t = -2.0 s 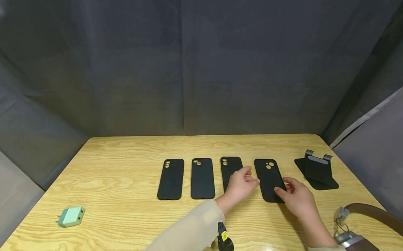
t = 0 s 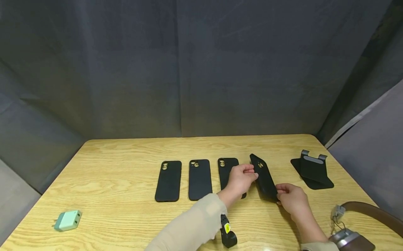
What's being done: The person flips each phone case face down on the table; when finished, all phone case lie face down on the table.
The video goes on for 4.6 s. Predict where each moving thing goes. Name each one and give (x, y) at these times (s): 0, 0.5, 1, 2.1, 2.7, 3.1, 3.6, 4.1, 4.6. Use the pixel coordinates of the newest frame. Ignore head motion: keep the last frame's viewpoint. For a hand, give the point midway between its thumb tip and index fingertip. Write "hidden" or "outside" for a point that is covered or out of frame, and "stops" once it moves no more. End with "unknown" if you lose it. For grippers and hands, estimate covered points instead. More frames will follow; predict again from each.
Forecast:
black phone case with diagonal camera holes: (264, 178) (260, 175) (257, 174) (260, 175) (261, 177) (262, 176) (261, 176) (263, 173) (264, 163)
left hand: (261, 169) (259, 164) (259, 163) (263, 163) (266, 164) (266, 164) (266, 164) (260, 165) (262, 170)
right hand: (282, 189) (274, 188) (270, 188) (270, 187) (272, 182) (272, 179) (269, 179) (272, 176) (276, 169)

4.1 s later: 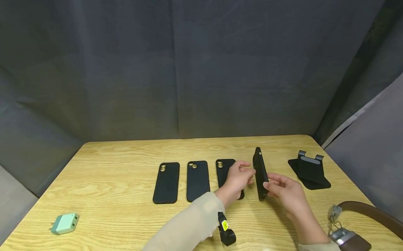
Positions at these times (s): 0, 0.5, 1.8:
black phone case with diagonal camera holes: (261, 174) (262, 164) (262, 168)
left hand: (258, 166) (259, 171) (259, 175)
right hand: (269, 176) (273, 169) (281, 178)

